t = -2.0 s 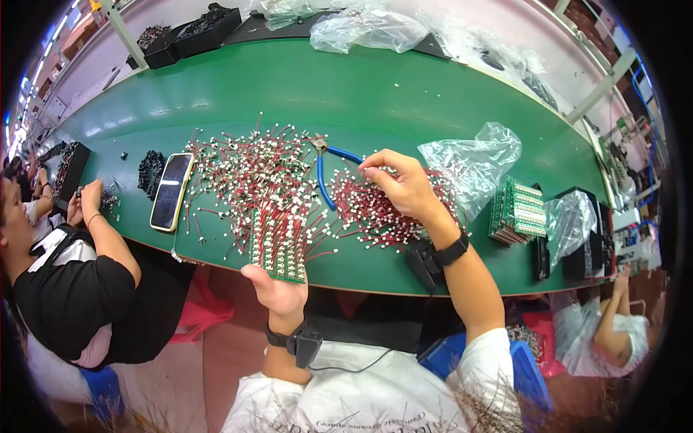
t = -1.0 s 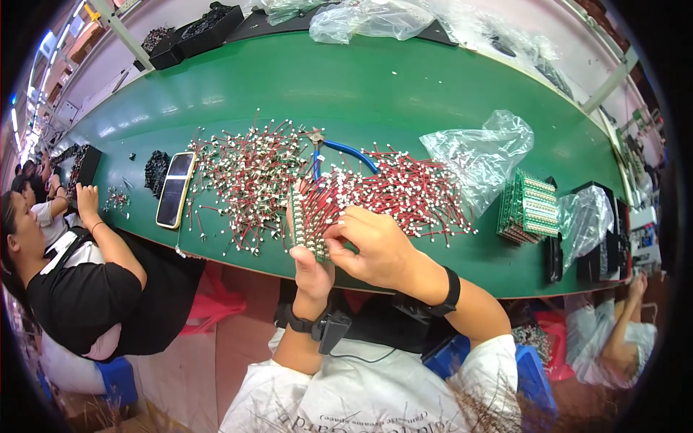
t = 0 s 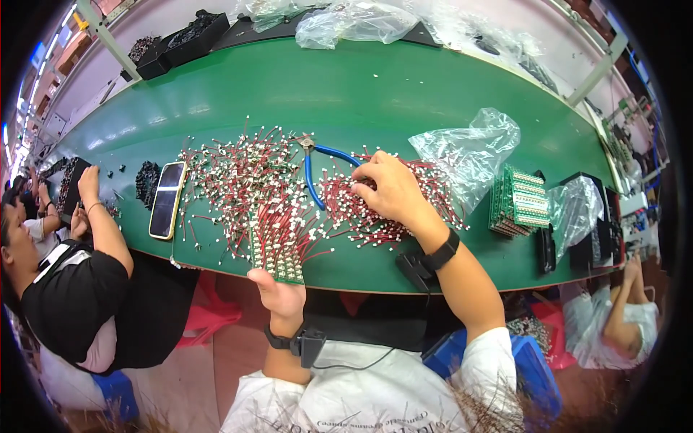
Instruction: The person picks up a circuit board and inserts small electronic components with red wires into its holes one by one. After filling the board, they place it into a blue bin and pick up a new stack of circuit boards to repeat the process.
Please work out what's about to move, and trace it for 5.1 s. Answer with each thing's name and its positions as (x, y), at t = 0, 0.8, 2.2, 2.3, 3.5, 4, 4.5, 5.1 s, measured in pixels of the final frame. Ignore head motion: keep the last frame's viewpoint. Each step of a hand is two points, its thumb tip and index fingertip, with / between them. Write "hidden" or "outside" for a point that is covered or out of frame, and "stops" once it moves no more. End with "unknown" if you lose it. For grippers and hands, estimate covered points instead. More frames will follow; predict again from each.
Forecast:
green circuit board filled with red wires: (276, 249) (283, 232) (320, 221) (321, 221) (311, 222) (312, 226) (275, 245) (258, 255)
left hand: (245, 277)/(264, 218) (244, 250)/(271, 200) (291, 249)/(326, 199) (293, 250)/(327, 198) (277, 251)/(317, 203) (287, 254)/(317, 199) (230, 266)/(257, 209) (214, 280)/(236, 222)
right hand: (359, 186)/(362, 181) (359, 196)/(353, 189) (345, 249)/(345, 243) (345, 248)/(345, 243) (337, 254)/(334, 247) (337, 257)/(334, 250) (379, 179)/(375, 170) (346, 220)/(338, 209)

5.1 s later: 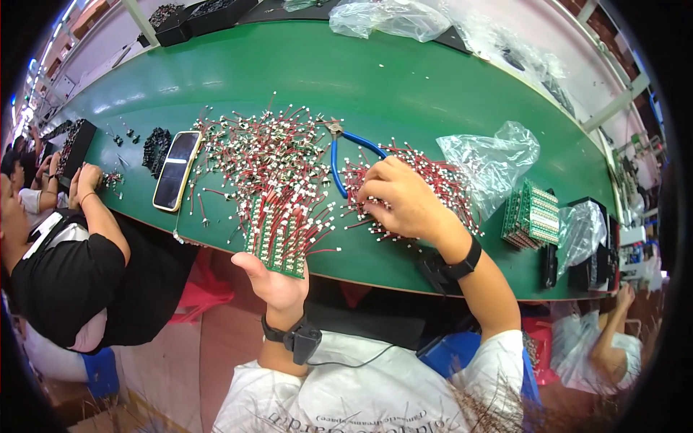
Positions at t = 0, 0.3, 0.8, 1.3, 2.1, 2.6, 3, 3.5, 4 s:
green circuit board filled with red wires: (278, 237) (282, 233) (282, 232) (306, 218) (325, 210) (332, 213) (328, 214) (283, 222) (297, 217)
red wire with white connectors: hidden hidden hidden (375, 186) (353, 221) (353, 225) hidden hidden hidden
left hand: (227, 259)/(257, 199) (231, 254)/(264, 194) (230, 250)/(260, 191) (253, 228)/(287, 178) (287, 232)/(325, 184) (300, 236)/(329, 186) (288, 237)/(316, 184) (230, 229)/(273, 181) (243, 225)/(283, 174)
right hand: (368, 211)/(363, 199) (358, 227)/(354, 218) (353, 228)/(351, 222) (386, 183)/(383, 179) (354, 246)/(357, 237) (358, 250)/(357, 242) (353, 242)/(358, 232) (357, 225)/(352, 218) (360, 242)/(353, 234)

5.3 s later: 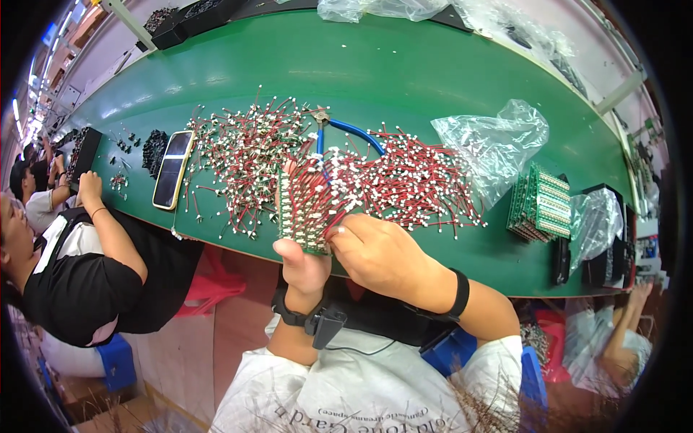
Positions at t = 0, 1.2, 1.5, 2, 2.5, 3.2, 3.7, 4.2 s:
green circuit board filled with red wires: (304, 214) (266, 218) (273, 214) (294, 211) (297, 213) (296, 212) (286, 218) (306, 234)
red wire with white connectors: hidden hidden (353, 192) (326, 224) hidden hidden hidden hidden
left hand: (264, 247)/(304, 182) (215, 239)/(247, 179) (221, 233)/(256, 173) (246, 246)/(290, 178) (257, 246)/(292, 182) (262, 251)/(307, 186) (225, 231)/(281, 167) (238, 233)/(314, 188)
right hand: (342, 248)/(343, 244) (361, 216)/(363, 211) (361, 190)/(357, 185) (336, 242)/(329, 226) (334, 248)/(327, 232) (335, 243)/(325, 227) (336, 231)/(333, 217) (358, 222)/(346, 216)

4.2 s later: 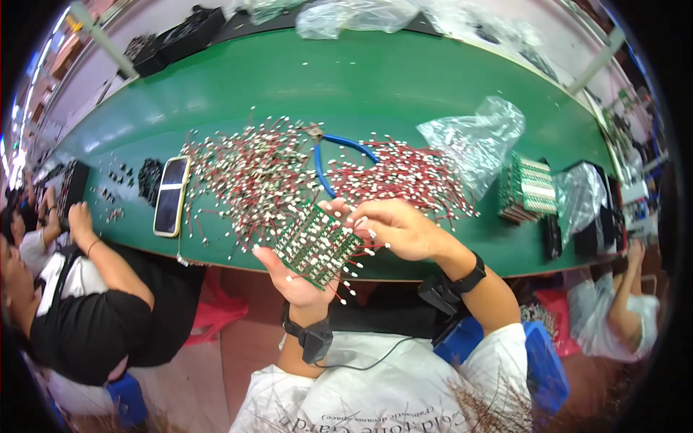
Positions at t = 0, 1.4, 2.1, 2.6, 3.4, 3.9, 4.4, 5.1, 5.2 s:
green circuit board filled with red wires: (317, 245) (567, 305) (541, 297) hidden hidden hidden hidden hidden hidden
green circuit board with white sockets: (536, 187) (536, 187) (536, 187) (536, 187) (536, 187) (536, 187) (545, 181) (319, 271) (308, 275)
left hand: (253, 251)/(319, 201) (467, 293)/(470, 269) (484, 311)/(483, 296) (493, 296)/(492, 284) (482, 321)/(477, 326) (435, 330)/(445, 319) (387, 328)/(402, 314) (328, 271)/(327, 226) (313, 274)/(313, 229)
right hand: (364, 227)/(351, 224) (573, 314)/(571, 312) (550, 296)/(546, 297) (521, 305)/(520, 307) (617, 273)/(614, 270) (520, 209)/(546, 163) (537, 194)/(557, 158) (356, 281)/(354, 241) (374, 220)/(368, 195)

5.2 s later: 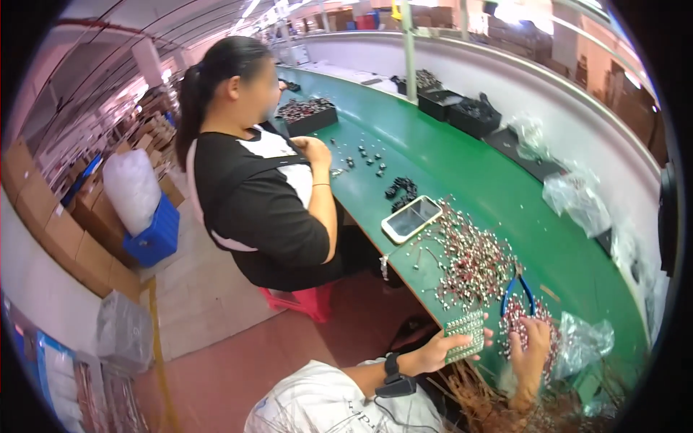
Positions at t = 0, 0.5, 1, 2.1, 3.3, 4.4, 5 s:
green circuit board with white sockets: (465, 337) (478, 345) (507, 340) (512, 328) (496, 313) (502, 319) (502, 324)
left hand: (469, 338)/(485, 317) (480, 349)/(495, 334) (508, 349)/(520, 322) (505, 339)/(521, 317) (492, 321)/(503, 298) (494, 330)/(511, 301) (493, 337)/(513, 309)
right hand: (512, 340)/(522, 325) (543, 320)/(545, 320) (545, 327)/(545, 321) (528, 327)/(532, 326) (543, 311)/(545, 311) (524, 321)/(530, 315) (519, 324)/(526, 321)

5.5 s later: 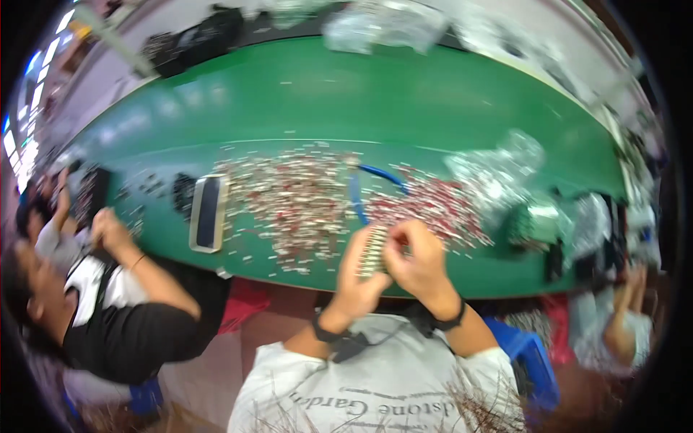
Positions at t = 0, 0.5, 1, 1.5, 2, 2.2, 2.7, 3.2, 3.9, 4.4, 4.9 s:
green circuit board with white sockets: (374, 252) (386, 246) (368, 238) (375, 245) (375, 251) (376, 248) (390, 244) (362, 231) (343, 239) (356, 240) (365, 239)
red wire with white connectors: hidden hidden hidden hidden hidden hidden hidden hidden hidden (426, 210) (420, 225)
left hand: (387, 275)/(385, 226) (391, 266)/(389, 217) (374, 256)/(372, 212) (375, 258)/(377, 212) (377, 267)/(377, 216) (381, 265)/(379, 214) (396, 264)/(392, 217) (370, 254)/(365, 208) (343, 252)/(340, 207) (355, 253)/(356, 208) (365, 249)/(367, 206)
right hand: (394, 239)/(399, 232) (409, 227)/(415, 216) (432, 208)/(432, 204) (405, 237)/(401, 231) (398, 239)/(398, 235) (399, 236)/(404, 238) (406, 239)/(408, 234) (420, 218)/(423, 210) (420, 217)/(423, 213) (437, 198)/(437, 199) (432, 221)/(423, 210)

